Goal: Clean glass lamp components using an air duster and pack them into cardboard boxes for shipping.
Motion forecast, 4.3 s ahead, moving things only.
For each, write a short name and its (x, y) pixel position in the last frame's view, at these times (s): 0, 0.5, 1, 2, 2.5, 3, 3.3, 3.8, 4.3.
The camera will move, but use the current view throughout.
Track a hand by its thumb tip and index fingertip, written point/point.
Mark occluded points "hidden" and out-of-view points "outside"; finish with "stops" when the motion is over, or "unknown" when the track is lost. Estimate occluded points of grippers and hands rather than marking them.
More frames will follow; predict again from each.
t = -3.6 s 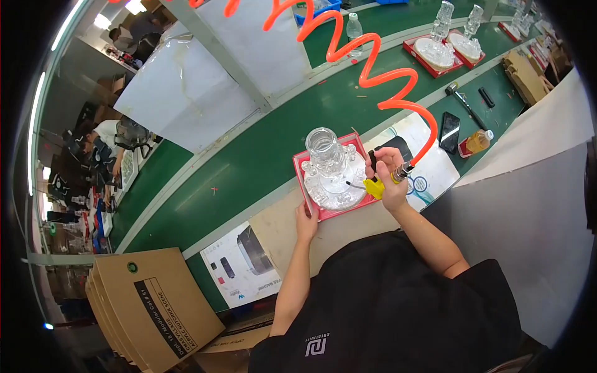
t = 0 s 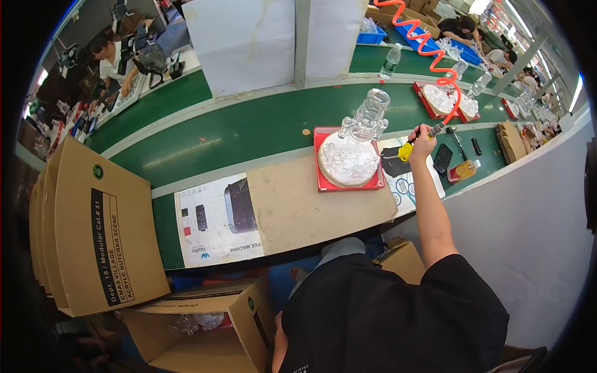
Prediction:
yellow air duster gun with orange coiled hose: (409, 147) (392, 112) (397, 101) (423, 226) (414, 224) (404, 225) hidden hidden hidden
clear lamp with white base on red tray: (353, 149) (353, 149) (353, 149) (343, 157) (278, 182) (183, 335) (194, 352) (202, 363) (204, 360)
right hand: (422, 124)/(421, 126) (401, 92)/(400, 94) (400, 82)/(395, 80) (409, 222)/(410, 226) (404, 229)/(411, 232) (388, 190)/(393, 190) (205, 264)/(193, 258) (202, 192)/(208, 201) (160, 332)/(101, 319)

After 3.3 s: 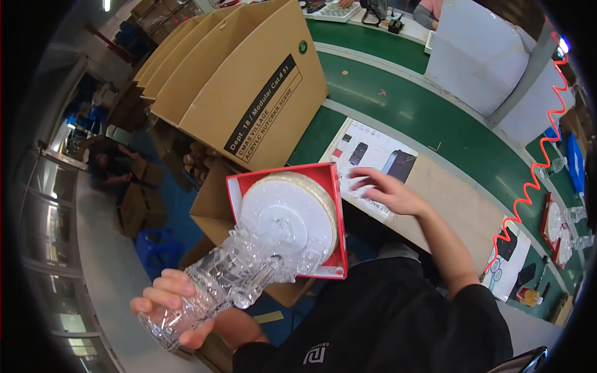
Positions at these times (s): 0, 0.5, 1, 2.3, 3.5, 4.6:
clear lamp with white base on red tray: (266, 244) (256, 257) (268, 257) (278, 202) (319, 234) (318, 239)
open cardboard shipping box: (216, 207) (216, 207) (216, 207) (261, 210) (273, 223) (278, 224)
left hand: (192, 350)/(141, 301) (159, 347)/(132, 308) (201, 324)/(139, 242) (293, 275)/(270, 263) (287, 284)/(271, 271) (290, 286)/(273, 272)
right hand: (369, 191)/(357, 178) (391, 138)/(390, 148) (316, 212)/(245, 151) (223, 169)/(235, 138) (271, 231)/(269, 206) (300, 259)/(306, 255)

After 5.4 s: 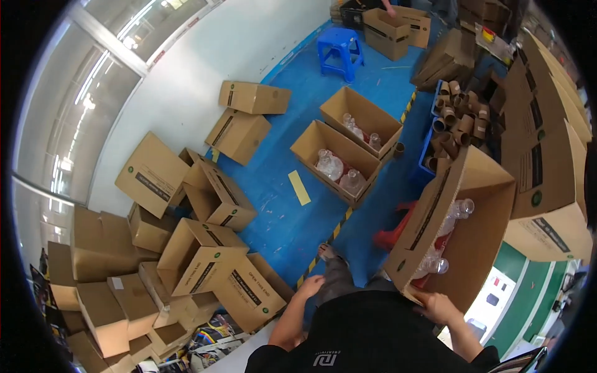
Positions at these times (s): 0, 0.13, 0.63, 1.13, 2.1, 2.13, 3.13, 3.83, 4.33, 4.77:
open cardboard shipping box: (452, 228) (451, 227) (406, 190) (345, 110) (345, 61) (344, 62) (332, 85) stops
open cardboard shipping box: (201, 256) (201, 256) (201, 256) (201, 256) (201, 256) (201, 256) (201, 259) (249, 268) (282, 257) (293, 251)
left hand: (325, 280)/(325, 277) (311, 281)/(314, 282) (269, 270)/(273, 268) (204, 273)/(212, 278) (201, 271)/(208, 281) (202, 271)/(209, 281) (228, 260)/(228, 266) (275, 244)/(276, 249) (285, 204)/(295, 210) (310, 199)/(316, 202)
right hand: (419, 307)/(418, 290) (422, 303)/(418, 294) (405, 187)/(420, 178) (348, 50)/(348, 46) (352, 10)/(354, 6) (351, 17)/(353, 14) (268, 70)/(271, 63) (153, 182)/(152, 185) (153, 194)/(149, 200) (141, 187)/(139, 190)

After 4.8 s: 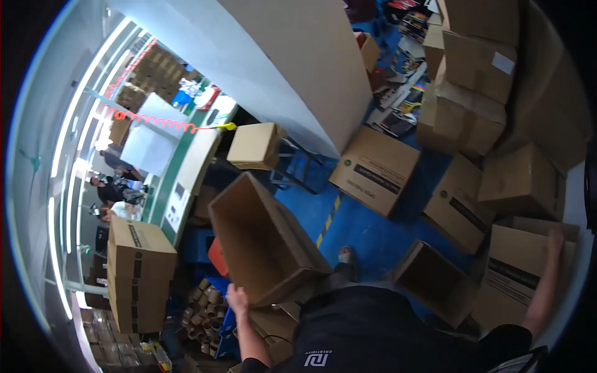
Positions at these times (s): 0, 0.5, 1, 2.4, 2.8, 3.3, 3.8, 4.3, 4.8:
open cardboard shipping box: (261, 241) (198, 231) (188, 224) (176, 228) (169, 228) (139, 185) (128, 183) (129, 187) (138, 139)
open cardboard shipping box: (522, 275) (526, 251) (340, 153) hidden hidden hidden hidden hidden hidden
left hand: (240, 283)/(238, 281) (169, 266)/(168, 261) (169, 263)/(166, 260) (170, 276)/(175, 282) (169, 271)/(168, 275) (181, 206)/(178, 205) (180, 225)/(181, 221) (182, 241)/(181, 238) (161, 210)/(158, 211)
right hand: (555, 241)/(557, 234) (564, 281)/(568, 277) (453, 192)/(458, 187) (278, 176)/(281, 178) (230, 130)/(231, 127) (184, 145)/(183, 144) (170, 187)/(161, 195) (176, 191)/(175, 195) (218, 120)/(219, 114)

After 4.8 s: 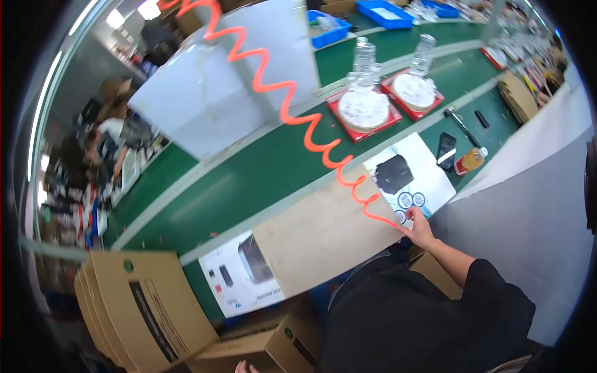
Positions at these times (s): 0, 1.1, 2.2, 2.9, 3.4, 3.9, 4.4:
yellow air duster gun with orange coiled hose: (410, 231) (420, 258) (381, 190) stops
clear lamp with white base on red tray: (364, 101) (362, 103) (341, 199) (343, 200) (338, 199) stops
left hand: (255, 364)/(244, 359) (376, 71)/(357, 62) (357, 173)/(337, 150) (355, 174)/(341, 157) (333, 185)/(310, 163) (352, 219)/(324, 200) (350, 218)/(327, 202)
right hand: (398, 226)/(405, 213) (413, 255)/(427, 252) (354, 179)/(360, 158) (356, 179)/(358, 162) (358, 179)/(362, 158) (359, 180)/(360, 161) (355, 178)/(360, 162)

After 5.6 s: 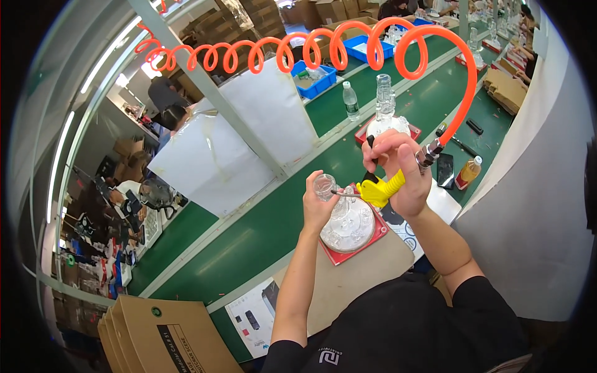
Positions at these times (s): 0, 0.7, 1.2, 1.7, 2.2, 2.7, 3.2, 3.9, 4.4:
yellow air duster gun with orange coiled hose: (382, 189) (381, 207) (373, 218) (374, 218) (370, 214) (362, 219) (356, 233) (376, 227) (362, 242)
left hand: (340, 191)/(321, 172) (336, 194)/(312, 185) (338, 199)/(315, 184) (325, 235)/(306, 223) (340, 242)/(317, 230) (337, 247)/(316, 233) (336, 255)/(318, 239) (331, 258)/(316, 247) (332, 257)/(324, 253)
right hand: (407, 149)/(381, 155) (393, 181)/(379, 186) (370, 190)/(365, 199) (372, 194)/(370, 200) (366, 194)/(364, 201) (361, 185)/(359, 195) (348, 204)/(349, 213) (367, 202)/(368, 208) (360, 214)/(357, 222)

